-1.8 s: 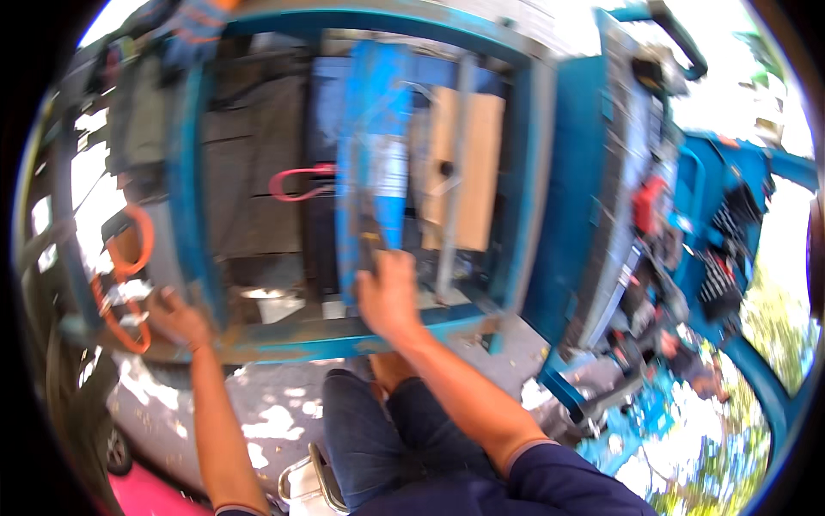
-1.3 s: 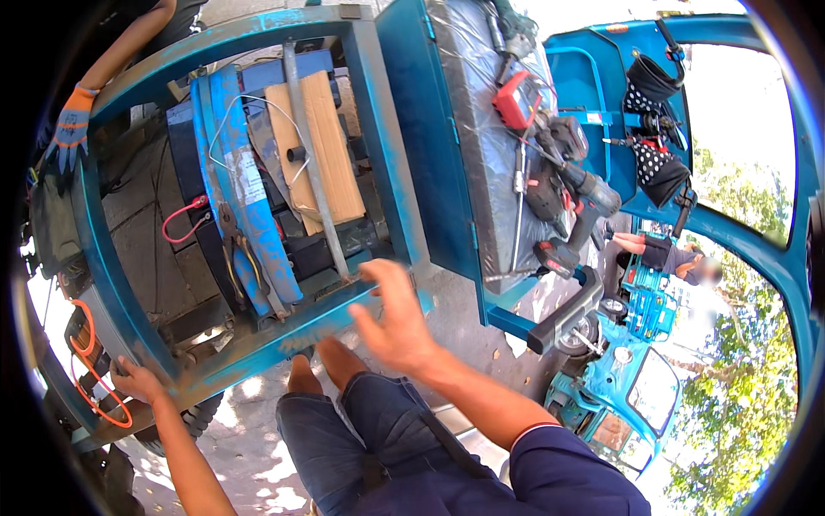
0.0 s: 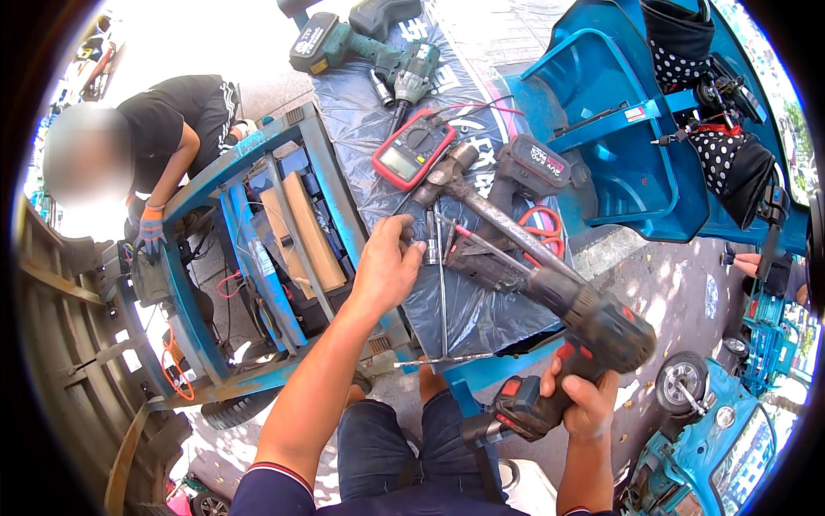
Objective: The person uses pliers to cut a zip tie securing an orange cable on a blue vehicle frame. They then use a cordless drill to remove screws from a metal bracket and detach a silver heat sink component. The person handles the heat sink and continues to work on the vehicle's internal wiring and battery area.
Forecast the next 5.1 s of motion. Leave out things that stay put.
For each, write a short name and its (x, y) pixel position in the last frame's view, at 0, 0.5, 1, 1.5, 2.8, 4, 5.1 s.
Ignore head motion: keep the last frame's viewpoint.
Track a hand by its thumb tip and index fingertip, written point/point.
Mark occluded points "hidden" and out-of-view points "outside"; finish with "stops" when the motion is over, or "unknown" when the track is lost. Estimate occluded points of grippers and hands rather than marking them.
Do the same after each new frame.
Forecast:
dark cordless drill with red trim: (599, 329) (525, 379) (480, 415) (493, 405) (526, 387) (461, 340) (249, 448)
long red-tipped screwdriver bit: (490, 248) (386, 283) (388, 302) (383, 297) hidden hidden hidden
short steel socket bit: (432, 248) (432, 248) (432, 248) (432, 248) hidden (360, 303) (242, 427)
left hand: (415, 246)/(404, 222) (435, 298)/(461, 282) (430, 295)/(450, 298) (425, 295)/(452, 293) (438, 259)/(451, 222) (330, 289)/(323, 275) (233, 421)/(234, 417)
right hand: (569, 379)/(565, 345) (459, 405)/(450, 396) (403, 428)/(406, 415) (415, 422)/(417, 402) (466, 415)/(466, 373) (476, 365)/(462, 332) (296, 464)/(293, 450)

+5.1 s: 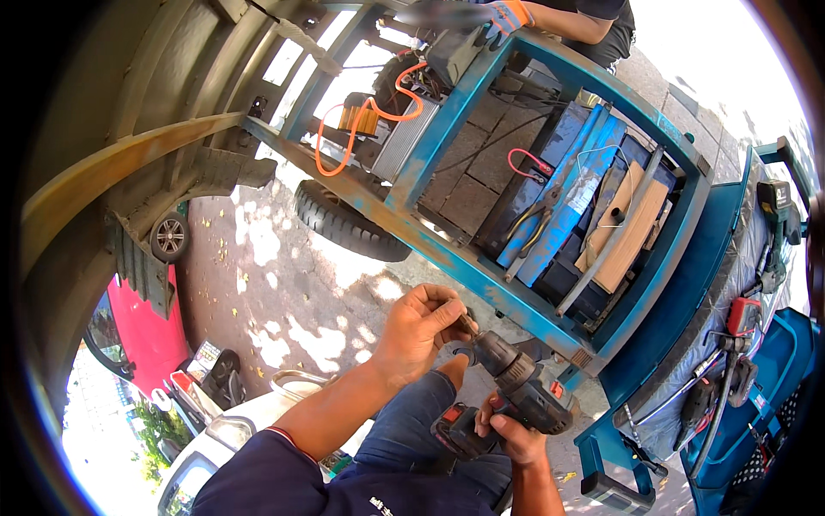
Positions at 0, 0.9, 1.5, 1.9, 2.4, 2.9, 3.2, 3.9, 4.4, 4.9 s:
dark cordless drill with red trim: (528, 393) (527, 318) (485, 273) (463, 275) (469, 265) (485, 204) (486, 137) (395, 92) (352, 158) (344, 163)
short steel socket bit: (469, 324) (471, 195) (449, 176) (450, 181) (453, 190) (427, 184) (417, 173) (414, 180) (382, 181) (372, 180)
left hand: (454, 301)/(453, 294) (471, 198)/(496, 225) (470, 163)/(473, 189) (476, 185)/(476, 186) (470, 176)/(472, 179) (438, 149)/(456, 156) (421, 135)/(443, 134) (373, 212)/(372, 204) (353, 209)/(343, 204) (357, 191)/(355, 184)
right hand: (493, 419)/(496, 398) (490, 332)/(500, 312) (465, 281)/(478, 266) (476, 263)/(473, 267) (471, 271)/(481, 265) (495, 224)/(516, 194) (478, 167)/(526, 146) (419, 112)/(388, 81) (376, 121)/(344, 124) (375, 124)/(343, 128)

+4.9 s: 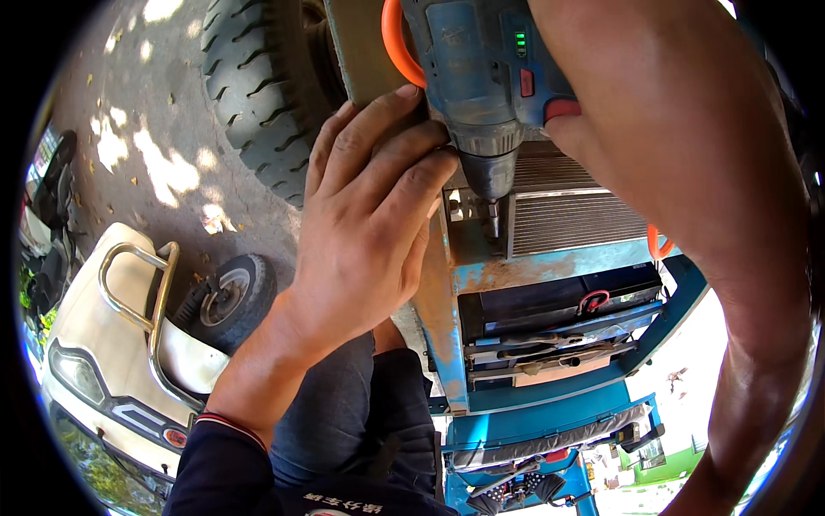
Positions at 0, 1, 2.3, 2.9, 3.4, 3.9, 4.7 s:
dark cordless drill with red trim: (474, 71) (471, 82) (481, 109) (486, 153) (428, 75) (445, 79) (474, 88)
short steel socket bit: (494, 219) (494, 227) (496, 232) (504, 234) (467, 184) (477, 195) (494, 215)
left hand: (431, 188)/(443, 161) (431, 66)/outside (436, 67)/outside (417, 73)/outside (464, 89)/outside unknown
right hand: (635, 136)/(592, 18) (602, 124)/(564, 14) (589, 136)/(570, 56) (541, 139)/(538, 79) (400, 399)/(402, 390) (383, 332)/(370, 323) (371, 360)/(364, 352)

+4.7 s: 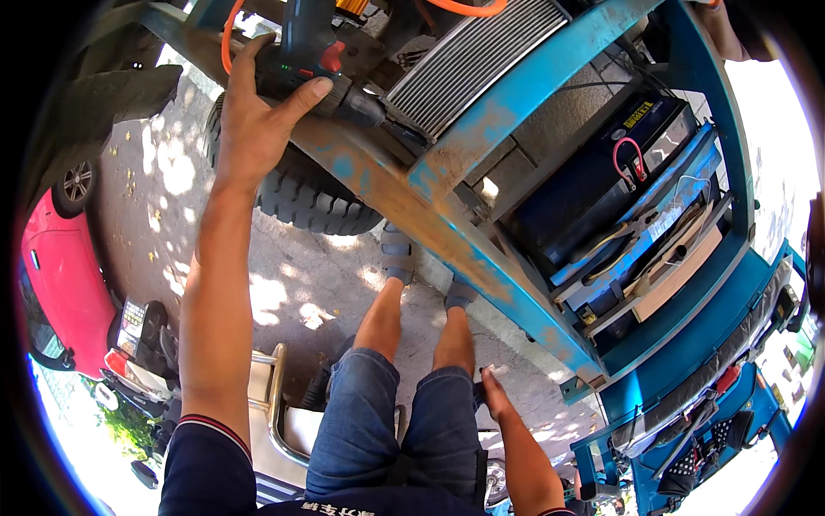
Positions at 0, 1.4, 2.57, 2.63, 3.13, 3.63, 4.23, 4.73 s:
dark cordless drill with red trim: (307, 80) (322, 78) (302, 79) (296, 73) (404, 188) (500, 364) (503, 389) (520, 349)
short steel socket bit: (407, 133) (385, 125) (381, 140) (381, 141) hidden hidden hidden hidden
left hand: (319, 83)/(271, 40) (309, 85)/(252, 41) (413, 145)/(406, 136) (408, 141)/(400, 133) (386, 274)/(361, 236) (435, 366)/(434, 346) (448, 379)/(445, 369) (460, 380)/(453, 340)
right hand: (486, 369)/(482, 367) (351, 46)/(325, 33) (344, 43)/(316, 28) (343, 41)/(316, 26) (424, 230)/(406, 155) (487, 406)/(486, 373) (489, 422)/(482, 382) (509, 396)/(492, 339)

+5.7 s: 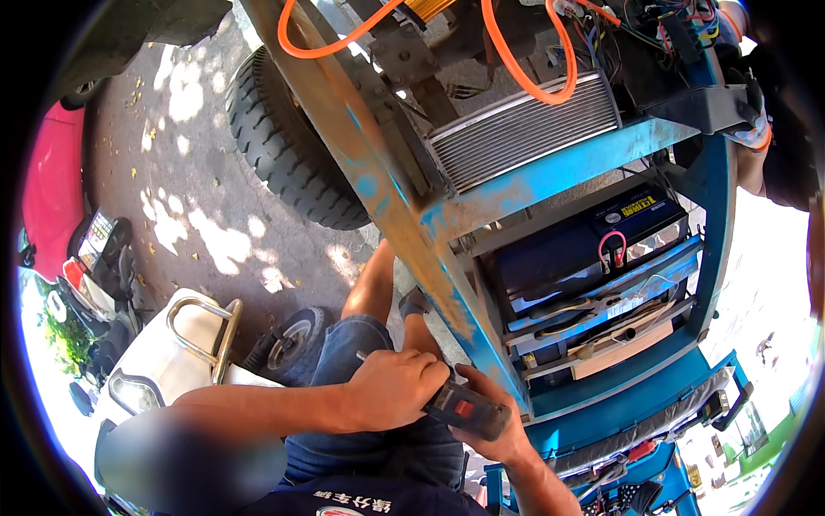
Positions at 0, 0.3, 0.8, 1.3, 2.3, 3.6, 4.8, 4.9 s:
dark cordless drill with red trim: (467, 409) (472, 407) (468, 413) (476, 287) (383, 88) (373, 93) (366, 107) (367, 103)
short steel socket bit: (362, 356) hidden hidden hidden (417, 165) (406, 166) stops
left hand: (433, 400)/(436, 376) (420, 419)/(427, 396) (417, 407)/(421, 390) (447, 372)/(446, 332) (357, 102)/(310, 47) (372, 109)/(327, 50) (352, 100)/(309, 57) (352, 98)/(312, 51)
right hand: (451, 430)/(461, 369) (470, 437)/(461, 398) (462, 433)/(454, 390) (488, 353)/(511, 257) (417, 61)/(426, 37) (417, 91)/(419, 65) (409, 81)/(421, 48) (408, 80)/(412, 50)

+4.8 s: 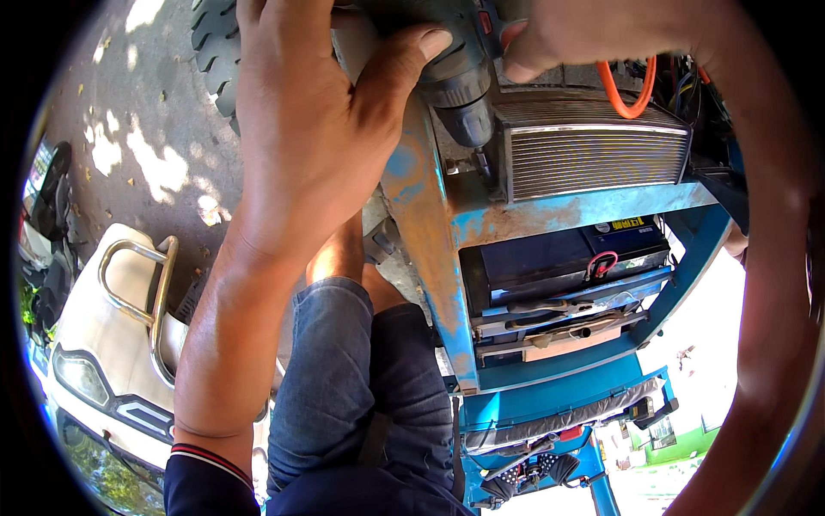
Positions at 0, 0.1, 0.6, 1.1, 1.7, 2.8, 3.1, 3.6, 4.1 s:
dark cordless drill with red trim: (451, 52) (452, 46) (472, 46) (459, 34) (501, 13) (559, 384) (556, 394) (537, 396) (530, 408)
short steel socket bit: (483, 165) (483, 166) (495, 171) (484, 166) (474, 91) (473, 368) (474, 374) (464, 380) (463, 394)
left hand: (431, 32)/outside (433, 29)/outside (438, 33)/outside (425, 25)/outside (478, 192)/(495, 171) (450, 155)/(445, 155) (451, 158)/(445, 147) (432, 143)/(423, 129) (436, 146)/(425, 137)
right hand: (533, 46)/(564, 12) (523, 40)/(539, 3) outside (584, 28)/(615, 17) (667, 102)/(696, 70) (530, 401)/(550, 388) (529, 409)/(551, 392) (511, 413)/(531, 396) (506, 422)/(526, 407)

